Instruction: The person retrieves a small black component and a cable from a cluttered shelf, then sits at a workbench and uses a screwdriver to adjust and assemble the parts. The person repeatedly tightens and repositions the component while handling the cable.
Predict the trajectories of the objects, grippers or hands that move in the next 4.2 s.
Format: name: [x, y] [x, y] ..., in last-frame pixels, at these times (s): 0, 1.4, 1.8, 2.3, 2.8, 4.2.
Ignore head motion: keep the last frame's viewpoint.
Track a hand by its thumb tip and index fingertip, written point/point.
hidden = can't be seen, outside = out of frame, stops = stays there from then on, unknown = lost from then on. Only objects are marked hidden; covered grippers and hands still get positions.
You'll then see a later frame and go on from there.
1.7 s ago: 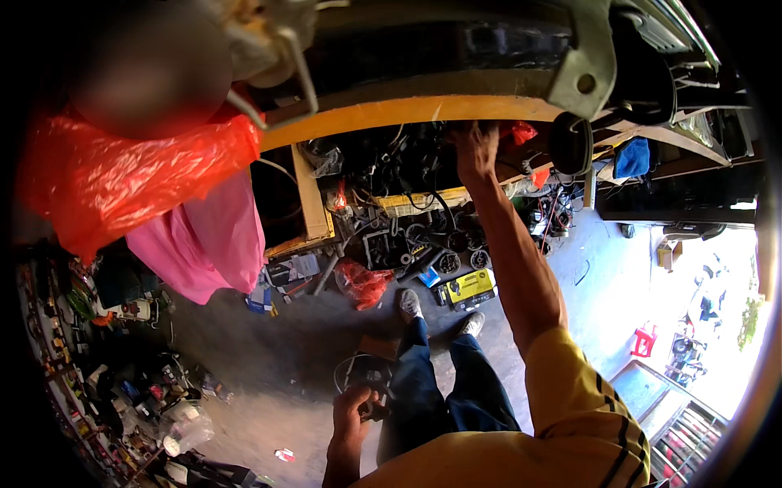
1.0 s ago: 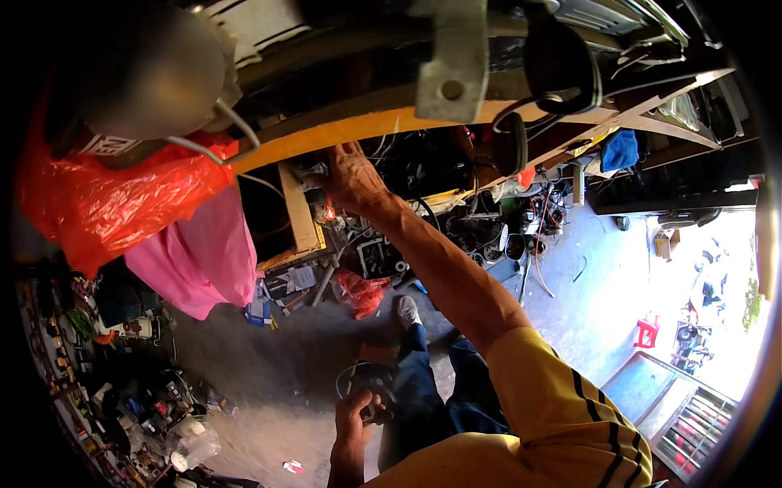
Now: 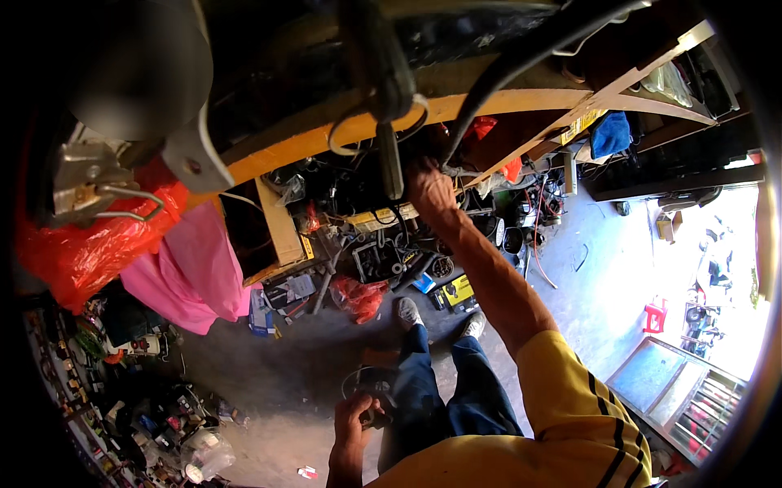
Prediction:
black brake lever assembly: [373, 398] [377, 398] [376, 401] [376, 402] [393, 359] [478, 410]
left hand: [368, 398]/[374, 401] [369, 400]/[377, 403] [369, 401]/[375, 403] [368, 399]/[374, 402] [391, 358]/[391, 349] [422, 180]/[419, 173]
right hand: [408, 179]/[408, 173] [398, 183]/[397, 158] [394, 190]/[398, 168] [434, 143]/[430, 129] [401, 366]/[392, 340] [485, 395]/[481, 396]

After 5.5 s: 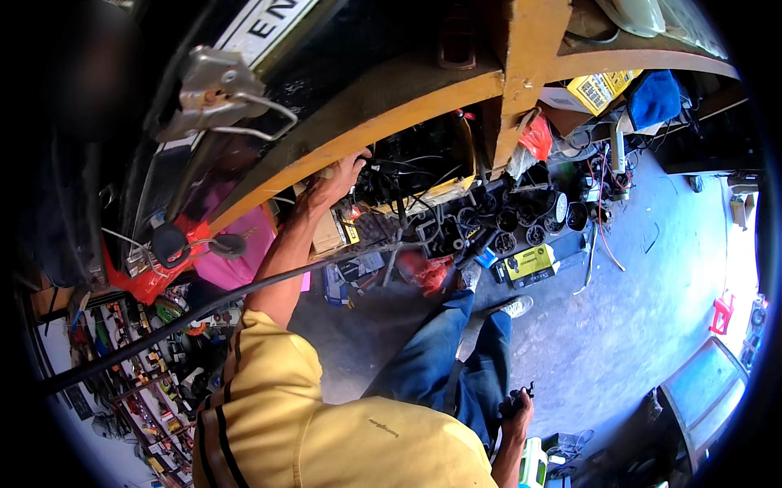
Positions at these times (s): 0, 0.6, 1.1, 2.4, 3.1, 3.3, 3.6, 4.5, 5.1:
black brake lever assembly: [513, 403] [514, 404] [539, 378] [565, 408] [547, 398] [547, 386] [532, 371] [525, 363] [550, 379]
small black switch piece: hidden hidden [385, 137] hidden [376, 162] [356, 206] [345, 253] [347, 282] [504, 367]
left hand: [361, 164]/[363, 157] [398, 158]/[402, 138] [395, 148]/[391, 133] [358, 103]/[355, 97] [372, 146]/[375, 143] [373, 213]/[366, 197] [358, 260]/[352, 240] [355, 297]/[352, 270] [503, 377]/[512, 353]
right hand: [525, 391]/[520, 393] [528, 392]/[523, 395] [560, 372]/[552, 356] [573, 413]/[576, 392] [566, 406]/[563, 381] [562, 395]/[561, 365] [557, 380]/[545, 346] [551, 364]/[537, 338] [581, 378]/[567, 354]

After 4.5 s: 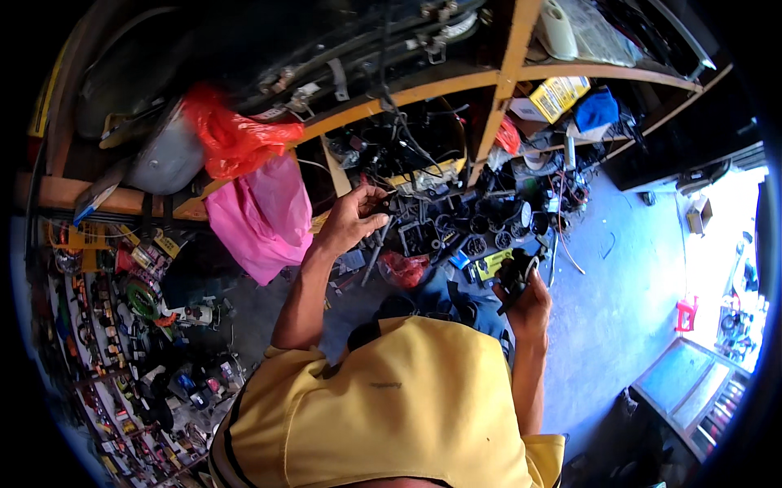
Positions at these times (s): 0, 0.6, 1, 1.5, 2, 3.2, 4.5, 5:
black brake lever assembly: [514, 276] [537, 282] [556, 290] [569, 306] [555, 294] [493, 330] stops
small black switch piece: [380, 206] [501, 268] [532, 280] [542, 289] [533, 267] hidden hidden hidden
left hand: [386, 217]/[384, 199] [502, 276]/[505, 258] [530, 287]/[531, 273] [541, 297]/[543, 281] [530, 272]/[534, 256] [424, 147]/[430, 139] [412, 150]/[404, 143] [395, 152]/[401, 146]
right hand: [535, 271]/[520, 256] [561, 278]/[546, 261] [579, 285]/[562, 273] [588, 303]/[572, 288] [576, 284]/[561, 271] [503, 330]/[495, 320] stops

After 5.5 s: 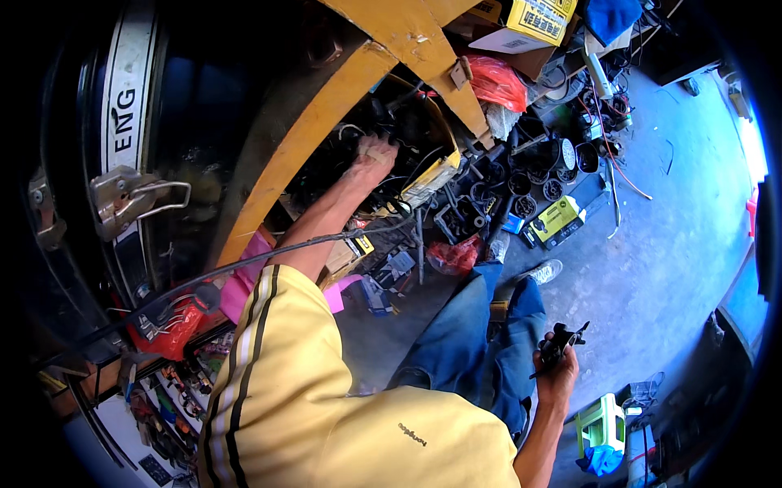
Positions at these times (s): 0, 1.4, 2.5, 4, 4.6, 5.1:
left hand: [388, 160]/[393, 145] [391, 156]/[393, 155] [337, 139]/[338, 134] [327, 160]/[328, 144] [303, 139]/[304, 133] [345, 148]/[354, 145]

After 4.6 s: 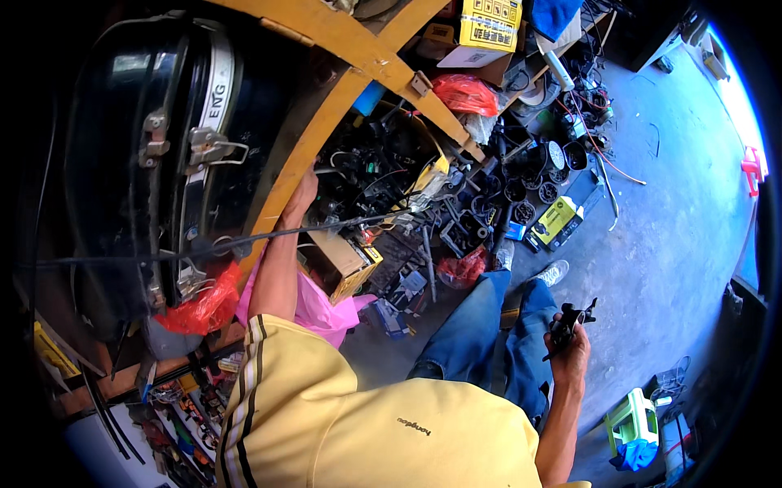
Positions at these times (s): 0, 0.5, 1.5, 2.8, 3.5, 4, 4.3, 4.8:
black brake lever assembly: [567, 327] [567, 324] [583, 284] [751, 284] hidden hidden hidden hidden
left hand: [314, 161]/[314, 157] [349, 163]/[357, 161] [576, 308]/[569, 269] [745, 293]/[741, 292] unknown
right hand: [579, 322]/[570, 313] [580, 318]/[568, 308] [588, 297]/[606, 261] [746, 296]/[755, 284] unknown

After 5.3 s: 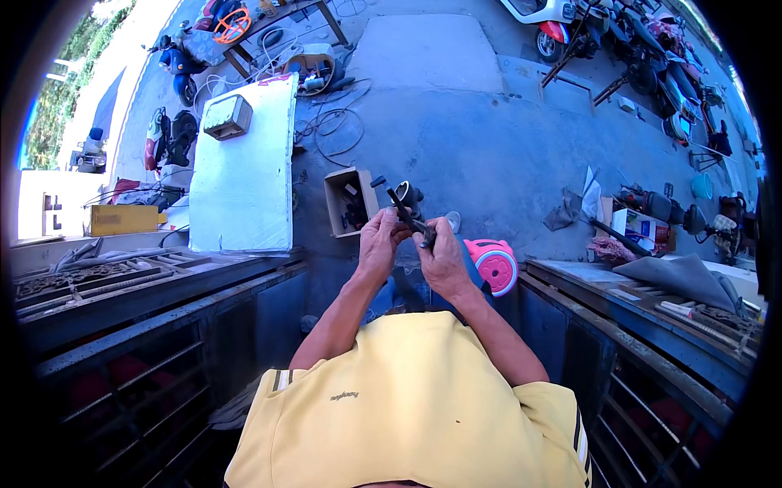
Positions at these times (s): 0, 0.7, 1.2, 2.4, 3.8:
black brake lever assembly: [411, 212] [407, 51] outside outside outside
left hand: [396, 213]/[404, 213] [395, 57]/[383, 55] outside outside outside
right hand: [419, 236]/[431, 231] [450, 76]/[438, 55] [451, 8]/outside outside outside

